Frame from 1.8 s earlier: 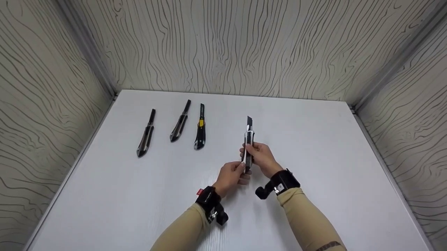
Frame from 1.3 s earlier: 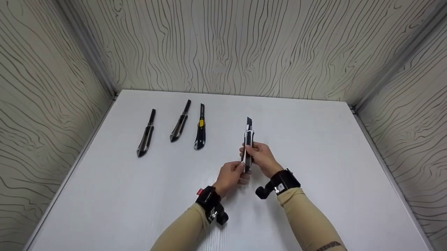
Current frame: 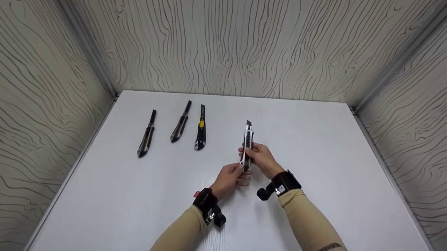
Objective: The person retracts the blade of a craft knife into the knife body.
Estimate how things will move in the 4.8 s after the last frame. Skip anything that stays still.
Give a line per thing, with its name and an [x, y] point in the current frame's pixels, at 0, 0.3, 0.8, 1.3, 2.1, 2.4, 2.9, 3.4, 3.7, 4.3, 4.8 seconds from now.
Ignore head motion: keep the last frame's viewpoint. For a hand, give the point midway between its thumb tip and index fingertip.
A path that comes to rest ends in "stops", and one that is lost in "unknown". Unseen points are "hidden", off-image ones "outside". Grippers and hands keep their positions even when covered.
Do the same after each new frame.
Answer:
silver and black craft knife: [247, 149] [247, 147] [248, 146] [248, 146] [248, 146] [247, 146] [247, 146] [247, 148] [249, 150] [256, 151] [272, 150]
left hand: [252, 173] [251, 172] [252, 172] [251, 171] [251, 171] [251, 171] [251, 171] [251, 172] [252, 175] [255, 176] [267, 175]
right hand: [249, 153] [249, 154] [250, 154] [249, 154] [249, 155] [248, 156] [247, 157] [249, 157] [250, 159] [256, 161] [272, 161]

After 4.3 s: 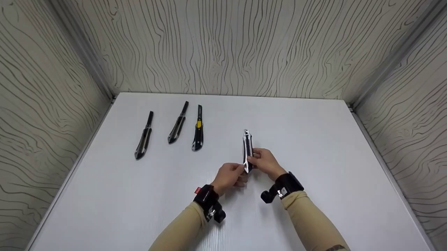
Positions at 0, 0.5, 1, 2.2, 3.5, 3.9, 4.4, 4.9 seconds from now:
silver and black craft knife: [248, 151] [265, 149] [286, 147] [301, 147] stops
left hand: [252, 176] [264, 174] [269, 174] [266, 174] [237, 162] [217, 154] [202, 149] [205, 149]
right hand: [253, 160] [269, 160] [290, 158] [308, 159] [292, 149] [264, 150] [240, 153] [237, 154]

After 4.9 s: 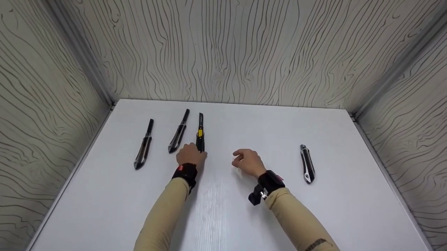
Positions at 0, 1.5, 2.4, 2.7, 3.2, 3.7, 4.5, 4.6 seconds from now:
black craft knife with yellow slider: [200, 139] [223, 141] [247, 155] [248, 154] [251, 157] stops
left hand: [206, 159] [228, 165] [247, 182] [249, 181] [250, 184] [253, 188] stops
right hand: [239, 165] [246, 165] [250, 159] [252, 158] [254, 159] [252, 157] stops

